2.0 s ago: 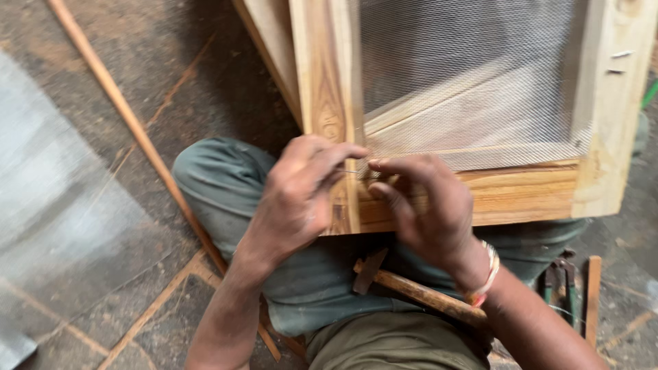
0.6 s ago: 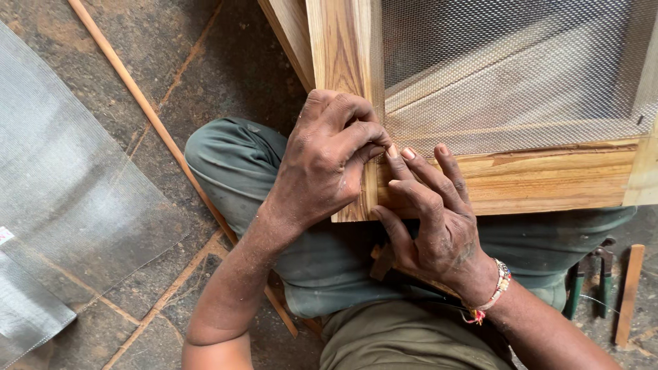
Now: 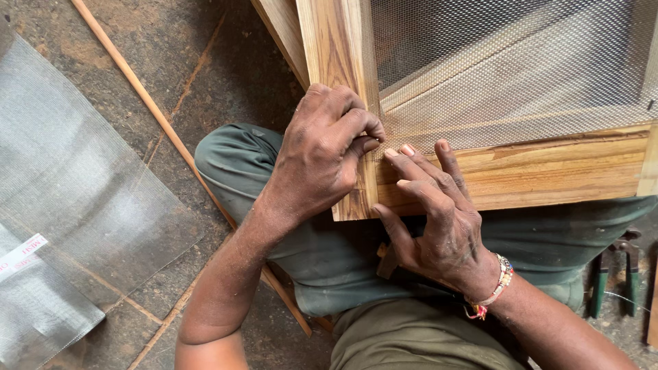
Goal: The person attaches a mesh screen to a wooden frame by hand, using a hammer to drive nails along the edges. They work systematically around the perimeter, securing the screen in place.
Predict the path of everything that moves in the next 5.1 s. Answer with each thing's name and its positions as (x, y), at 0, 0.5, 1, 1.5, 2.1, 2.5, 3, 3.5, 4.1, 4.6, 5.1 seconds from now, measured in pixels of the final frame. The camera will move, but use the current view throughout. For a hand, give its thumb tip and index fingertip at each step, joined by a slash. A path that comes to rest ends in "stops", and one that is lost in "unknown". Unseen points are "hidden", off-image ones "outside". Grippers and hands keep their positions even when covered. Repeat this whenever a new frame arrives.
hammer with wooden handle: (396, 262) (396, 262) (396, 262) (445, 274) (502, 254) (451, 196) (467, 204) (454, 203) (446, 213) (446, 192) (473, 203)
left hand: (371, 136)/(373, 133) (366, 130)/(374, 133) (379, 133)/(386, 120) (388, 136)/(383, 125) (382, 138)/(379, 129) (377, 139)/(382, 130) (375, 135)/(372, 136) (378, 148)/(374, 134) (384, 116)/(303, 51) stops
right hand: (376, 204)/(405, 178) (380, 202)/(406, 180) (377, 215)/(404, 183) (459, 299)/(475, 271) (514, 291)/(544, 262) (457, 235)/(475, 206) (464, 236)/(484, 215) (463, 235)/(472, 214) (448, 263)/(474, 218) (452, 259)/(468, 223) (454, 252)/(489, 226)

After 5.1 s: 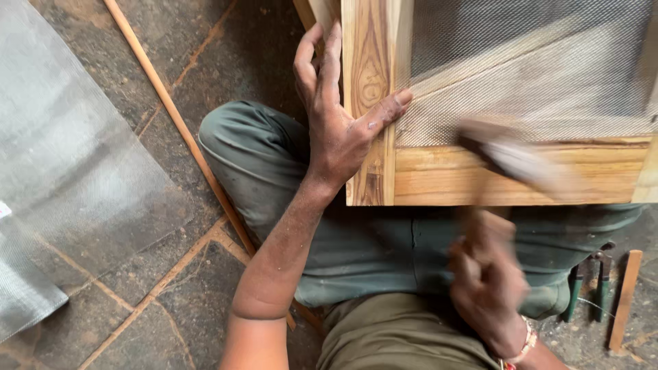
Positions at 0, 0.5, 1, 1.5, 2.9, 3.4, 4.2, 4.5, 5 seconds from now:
wooden frame with mesh screen: (519, 70) (519, 70) (519, 70) (519, 70) (519, 70) (519, 70) (519, 70) (519, 70) (552, 1)
hammer with wooden handle: (488, 195) (506, 202) (460, 190) (480, 193) (482, 208) (448, 190) (490, 204) (454, 221) (455, 278)
left hand: (406, 101)/(336, 34) (407, 100)/(335, 31) (411, 95)/(342, 30) (408, 91)/(337, 29) (408, 91)/(337, 28) (395, 71)/(335, 27) (362, 57)/(339, 27) (363, 55)/(333, 21) outside
right hand: (463, 244)/(504, 217) (452, 245)/(471, 219) (446, 252)/(480, 220) (442, 253)/(475, 212) (441, 246)/(457, 217) (450, 246)/(466, 218) (457, 239)/(470, 203) (467, 276)/(480, 235) (479, 296)/(472, 258)

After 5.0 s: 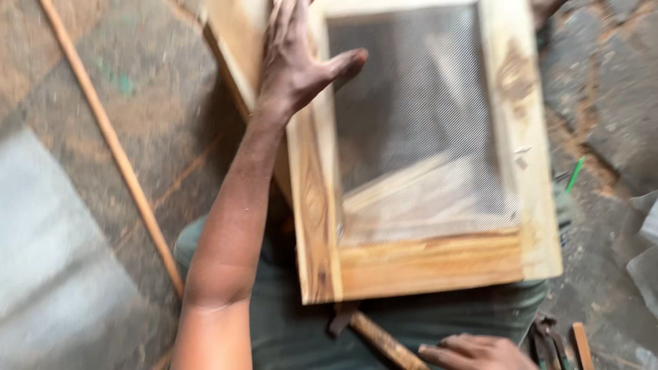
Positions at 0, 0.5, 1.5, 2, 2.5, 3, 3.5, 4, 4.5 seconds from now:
wooden frame with mesh screen: (419, 128) (412, 136) (390, 127) (414, 119) (425, 126) (425, 136) (395, 151) stops
small metal nail: (521, 151) (521, 151) (521, 151) (521, 151) (521, 151) (477, 184) (435, 216) (435, 225) (438, 223)
left hand: (366, 65)/outside (332, 46)/outside (309, 22)/outside (318, 207)/(281, 191) (310, 186)/(286, 177) (305, 80)/(273, 54) (390, 249)/(389, 224) (407, 234)/(408, 215) (405, 230)/(404, 213)
right hand: (449, 363)/(432, 323) (449, 36)/outside (501, 70)/(514, 41) (505, 140)/(509, 130) (510, 168)/(535, 136) (425, 254)/(446, 232) (439, 221)/(444, 214) (440, 228)/(440, 217) (437, 231)/(444, 221)

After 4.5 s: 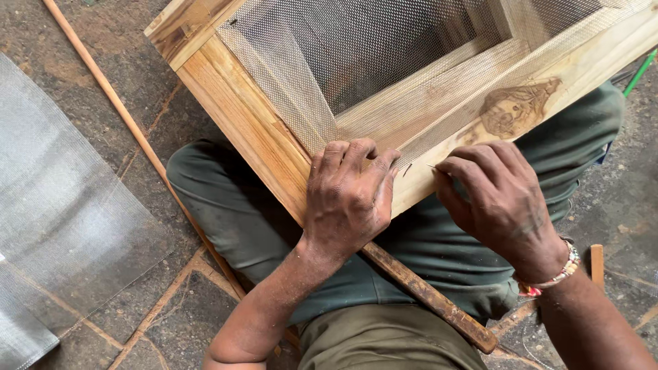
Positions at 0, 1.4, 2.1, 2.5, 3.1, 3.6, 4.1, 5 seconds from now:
wooden frame with mesh screen: (396, 70) (396, 70) (396, 70) (396, 70) (396, 70) (396, 70) (396, 70) (435, 18)
hammer with wooden handle: (416, 288) (416, 288) (416, 288) (416, 288) (466, 283) (471, 199) (466, 186) (490, 181)
small metal nail: (433, 168) (397, 164) (394, 162) (396, 161) (395, 157) (392, 157) (388, 154) (389, 152)
left hand: (393, 173)/(393, 152) (389, 169)/(390, 160) (389, 164)/(388, 155) (391, 166)/(391, 155) (389, 163)/(387, 155) (386, 161)/(383, 155) (384, 161)/(378, 151) (372, 32)/outside
right hand: (436, 174)/(444, 164) (426, 164)/(404, 146) (428, 166)/(405, 145) (425, 200)/(423, 183) (480, 315)/(483, 273) (485, 227)/(490, 208) (481, 211)/(483, 196) (502, 212)/(507, 187)

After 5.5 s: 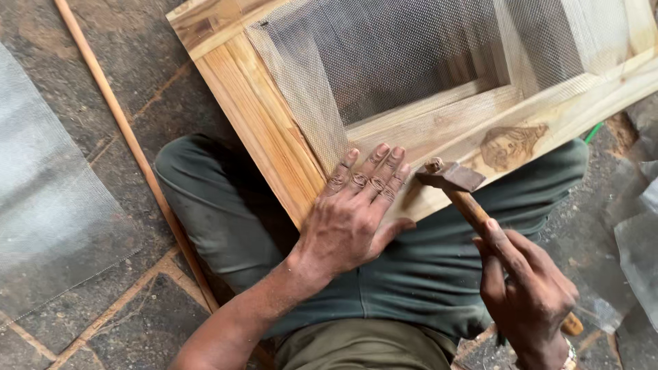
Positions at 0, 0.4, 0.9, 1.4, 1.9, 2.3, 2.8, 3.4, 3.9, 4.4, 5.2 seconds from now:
wooden frame with mesh screen: (416, 82) (406, 95) stops
hammer with wooden handle: (473, 213) (480, 215) (491, 224) (477, 212) (462, 210) (482, 219) (481, 201) (477, 211) (495, 213) (505, 216) (405, 202)
small metal nail: (411, 187) (411, 187) (411, 187) (411, 187) hidden hidden hidden hidden hidden hidden (337, 151)
left hand: (414, 226)/(404, 167) (406, 223)/(400, 178) (411, 237)/(390, 189) (397, 225)/(390, 194) (399, 222)/(391, 193) (399, 224)/(390, 194) (396, 222)/(388, 196) (398, 227)/(388, 198) (417, 184)/(415, 185) (412, 202)/(410, 193) (334, 148)/(335, 146)
right hand: (484, 240)/(493, 221) (488, 239)/(501, 226) (490, 237)/(504, 226) (486, 240)/(497, 228) (491, 237)/(496, 221) (500, 236)/(495, 224) (498, 226)/(505, 214) (486, 223)/(491, 212) (496, 238)/(519, 222) (498, 249)/(530, 227) (424, 223)/(420, 204)

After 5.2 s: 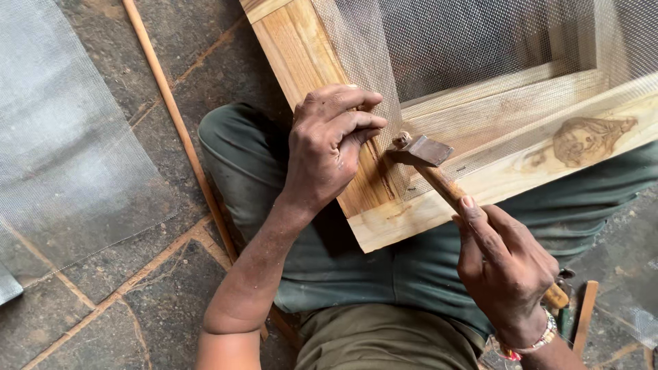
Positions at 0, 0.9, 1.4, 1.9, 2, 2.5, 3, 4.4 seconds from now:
hammer with wooden handle: (452, 192) (449, 189) (454, 186) (462, 182) (446, 178) (461, 182) (476, 197) (446, 173)
left hand: (379, 127)/(381, 124) (382, 141)/(382, 135) (379, 140)/(382, 136) (381, 140)/(381, 135) (380, 140)/(382, 134) (367, 115)/(367, 102) (371, 109)/(365, 102) (365, 101)/(361, 101)
right hand: (463, 215)/(467, 195) (455, 215)/(464, 193) (464, 213)/(475, 193) (463, 206)/(479, 189) (457, 206)/(470, 187) (470, 211)/(485, 198) (467, 214)/(477, 202) (473, 196)/(473, 175)

